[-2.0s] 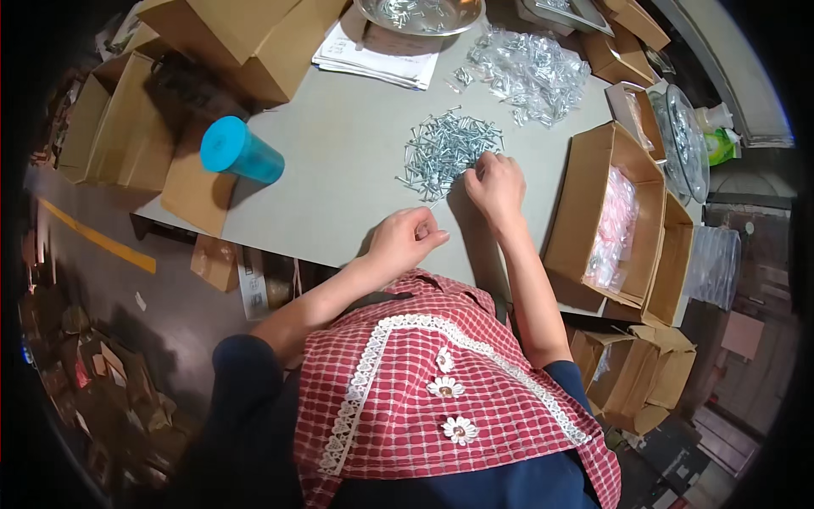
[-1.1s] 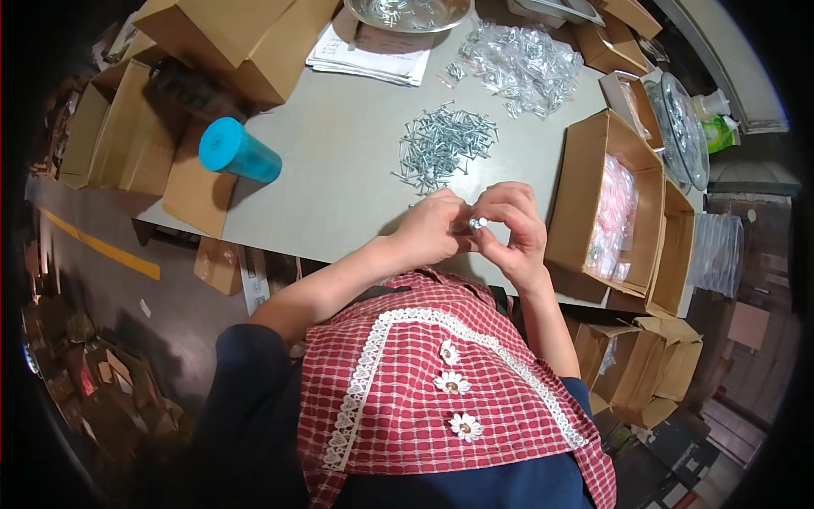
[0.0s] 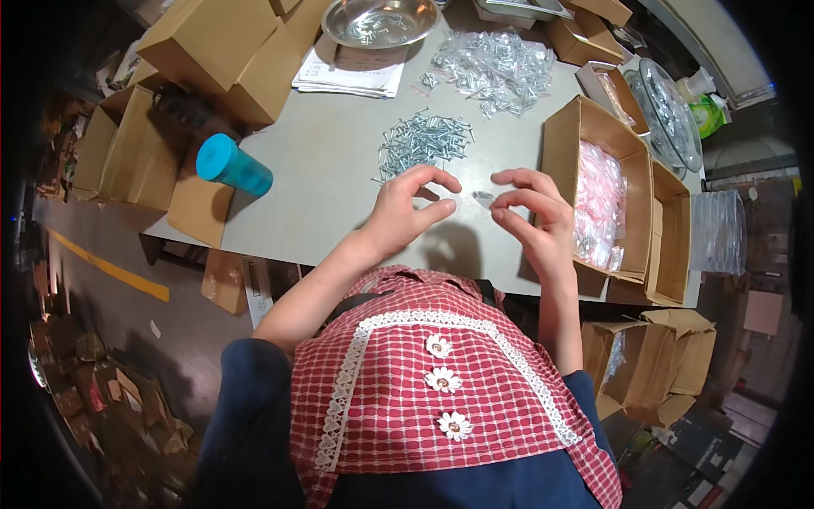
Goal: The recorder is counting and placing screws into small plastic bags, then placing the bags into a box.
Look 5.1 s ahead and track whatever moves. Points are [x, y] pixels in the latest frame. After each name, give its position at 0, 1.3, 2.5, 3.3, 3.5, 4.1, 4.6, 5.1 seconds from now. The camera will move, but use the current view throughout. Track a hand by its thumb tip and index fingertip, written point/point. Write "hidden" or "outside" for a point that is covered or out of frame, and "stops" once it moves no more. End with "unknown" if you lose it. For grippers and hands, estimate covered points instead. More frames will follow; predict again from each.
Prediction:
small clear zip bag: [483, 200] [562, 266] hidden hidden hidden hidden hidden hidden
small clear zip bag: hidden hidden [603, 230] [522, 210] [510, 220] [499, 239] [494, 248] [478, 225]
small bunch of silver screws: [483, 200] [559, 269] hidden hidden hidden hidden hidden hidden
left hand: [453, 207]/[456, 189] [509, 226]/[502, 233] [525, 228]/[527, 211] [514, 214]/[530, 191] [499, 216]/[510, 189] [494, 225]/[494, 213] [494, 250]/[484, 259] [471, 242]/[482, 214]
right hand: [498, 211]/[503, 207] [578, 273]/[570, 277] [614, 233]/[610, 223] [525, 220]/[536, 204] [517, 230]/[516, 223] [493, 256]/[507, 262] [497, 255]/[502, 264] [481, 224]/[491, 216]

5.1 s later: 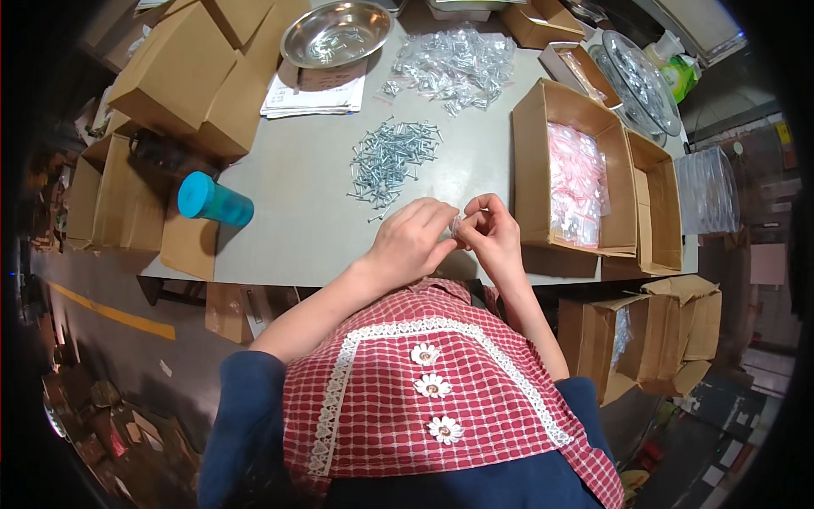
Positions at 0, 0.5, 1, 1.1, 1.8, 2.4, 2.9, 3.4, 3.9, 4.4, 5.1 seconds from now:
small clear zip bag: [455, 225] [398, 214] [405, 203] [403, 202] [405, 204] [414, 201] [413, 200] [373, 166] [388, 200] [408, 207] [464, 208]
small bunch of silver screws: hidden [436, 146] [450, 177] [451, 177] [440, 184] [428, 192] [414, 201] [373, 168] [386, 203] [409, 209] [466, 221]
left hand: [451, 243]/[456, 213] [409, 223]/[398, 204] [415, 215]/[409, 195] [413, 214]/[409, 193] [414, 215]/[411, 193] [424, 215]/[427, 190] [425, 218]/[428, 189] [382, 175]/[382, 156] [398, 213]/[398, 185] [414, 220]/[419, 200] [401, 185]/[428, 189]
right hand: [459, 223]/[467, 214] [434, 161]/[440, 156] [457, 179]/[463, 180] [458, 176]/[464, 177] [463, 181]/[463, 177] [435, 196]/[434, 184] [440, 202]/[430, 186] [409, 230]/[409, 214] [418, 200]/[414, 185] [422, 210]/[418, 202] [468, 203]/[474, 196]

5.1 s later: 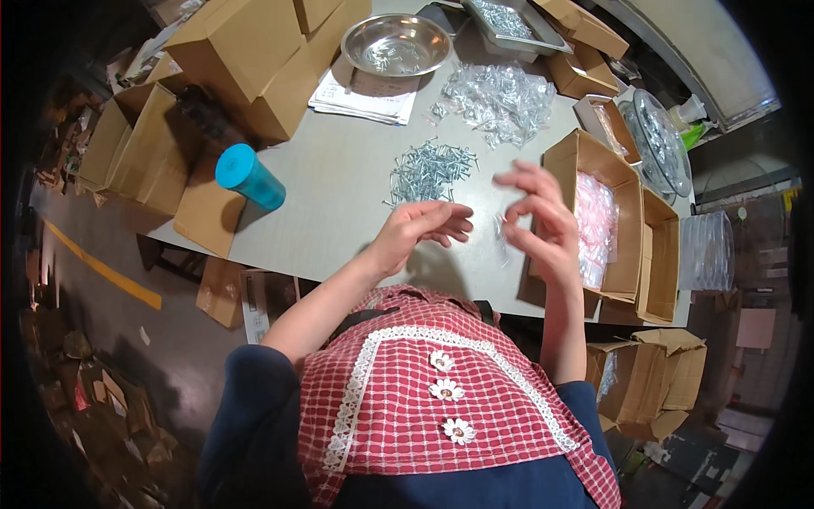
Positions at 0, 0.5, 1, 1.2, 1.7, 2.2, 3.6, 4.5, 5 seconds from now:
small clear zip bag: [502, 235] [522, 216] [534, 224] [529, 246] [524, 256] [533, 273] hidden hidden hidden
small clear zip bag: hidden hidden hidden hidden hidden hidden [572, 240] [574, 270] [547, 275]
small bunch of silver screws: [502, 247] [520, 218] [533, 224] [526, 254] [521, 262] [528, 278] hidden hidden hidden
left hand: [445, 204]/[465, 212] [455, 216]/[464, 212] [506, 229]/[515, 214] [514, 230]/[520, 219] [528, 241]/[522, 243] [541, 256]/[535, 262] [585, 236]/[585, 229] [575, 268]/[594, 246] [551, 267]/[564, 254]
right hand: [507, 232]/[513, 226] [532, 230]/[535, 226] [546, 241]/[548, 238] [546, 243]/[548, 239] [541, 251]/[540, 251] [544, 261]/[538, 264] [597, 340]/[603, 333] [577, 278]/[576, 270] [538, 285]/[543, 294]

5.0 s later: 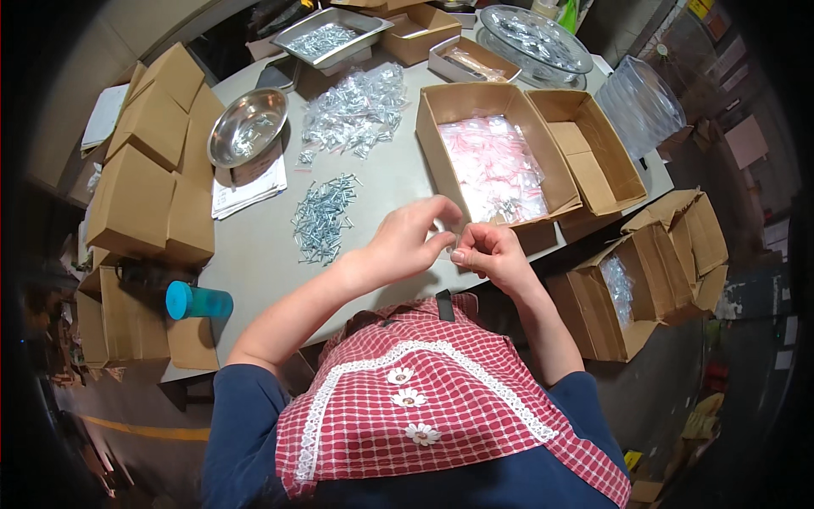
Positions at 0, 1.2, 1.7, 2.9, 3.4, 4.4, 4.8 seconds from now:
small clear zip bag: [454, 242] [382, 261] [334, 272] [341, 259] [355, 263] [319, 271] [311, 270]
small bunch of silver screws: hidden hidden [357, 221] [375, 219] [354, 261] [319, 273] [312, 273]
left hand: [451, 233]/[457, 213] [385, 272]/[379, 245] [345, 277]/[336, 262] [351, 264]/[338, 250] [360, 268]/[354, 246] [331, 273]/[319, 257] [322, 272]/[310, 257]
right hand: [451, 256]/[465, 260] [387, 252]/[391, 232] [362, 225]/[370, 217] [382, 222]/[387, 216] [361, 259]/[360, 252] [363, 285]/[361, 279] [353, 270]/[351, 262]

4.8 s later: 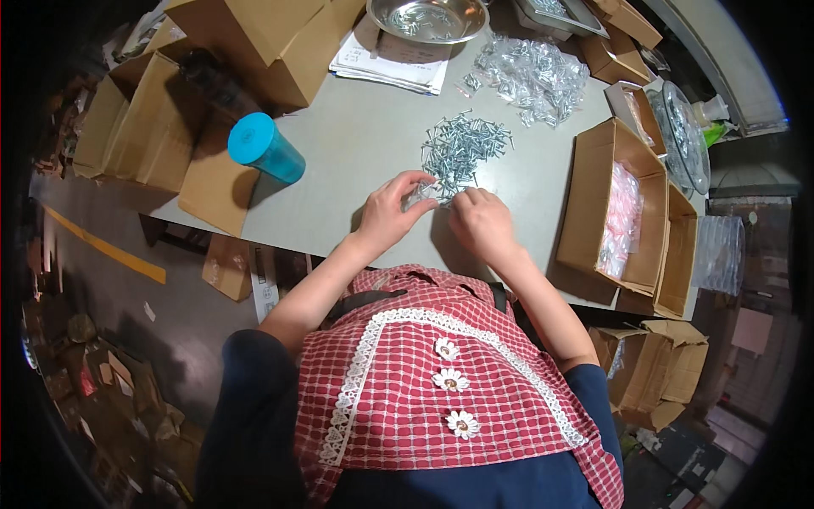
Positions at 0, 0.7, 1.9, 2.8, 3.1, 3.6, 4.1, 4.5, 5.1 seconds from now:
small clear zip bag: [421, 193] [444, 199] [540, 210] [576, 262] [586, 276] hidden hidden hidden hidden
small clear zip bag: hidden hidden hidden hidden hidden hidden [592, 237] [613, 252] [612, 261]
small bunch of silver screws: [420, 196] [442, 199] [536, 213] [573, 267] [583, 279] hidden hidden hidden hidden
left hand: [432, 203]/[428, 180] [444, 216]/[449, 186] [468, 200]/[474, 183] [584, 244]/[578, 244] [598, 260]/[592, 260] [608, 249]/[605, 230] [595, 235]/[591, 227] [615, 243]/[609, 238] [622, 252]/[620, 243]
right hand: [456, 218]/[459, 209] [460, 206]/[462, 190] [562, 208]/[567, 205] [596, 254]/[593, 253] [602, 266]/[595, 267] [641, 345]/[639, 339] [615, 326]/[616, 320] [628, 261]/[631, 252] [625, 266]/[623, 259]

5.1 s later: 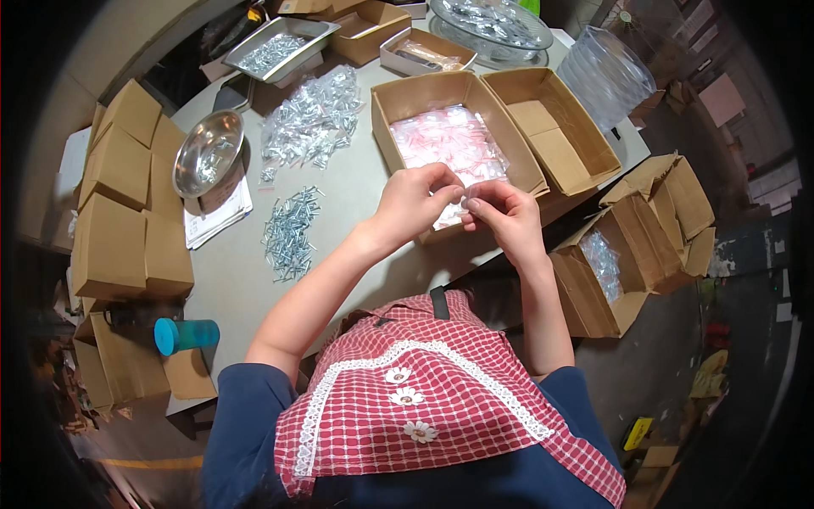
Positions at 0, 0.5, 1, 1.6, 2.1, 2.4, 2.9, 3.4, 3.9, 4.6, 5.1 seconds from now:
small clear zip bag: [458, 207] [396, 246] [350, 266] [339, 288] [323, 283] [331, 282] [330, 284] [328, 281] [330, 283] [337, 286] [326, 288]
left hand: [458, 191]/[454, 185] [389, 238]/[390, 233] [335, 257]/[326, 256] [335, 280]/[336, 280] [317, 269]/[319, 272] [318, 280]/[323, 275] [318, 279]/[323, 277] [317, 276]/[321, 276] [328, 280]/[325, 283] [330, 284]/[328, 286] [318, 278]/[321, 288]
right hand: [472, 200]/[467, 195] [390, 251]/[406, 252] [351, 274]/[371, 272] [344, 290]/[350, 280] [324, 281]/[326, 270] [332, 269]/[331, 266] [331, 272]/[331, 270] [332, 274]/[329, 273] [330, 283]/[325, 272] [338, 288]/[346, 285] [337, 285]/[324, 280]

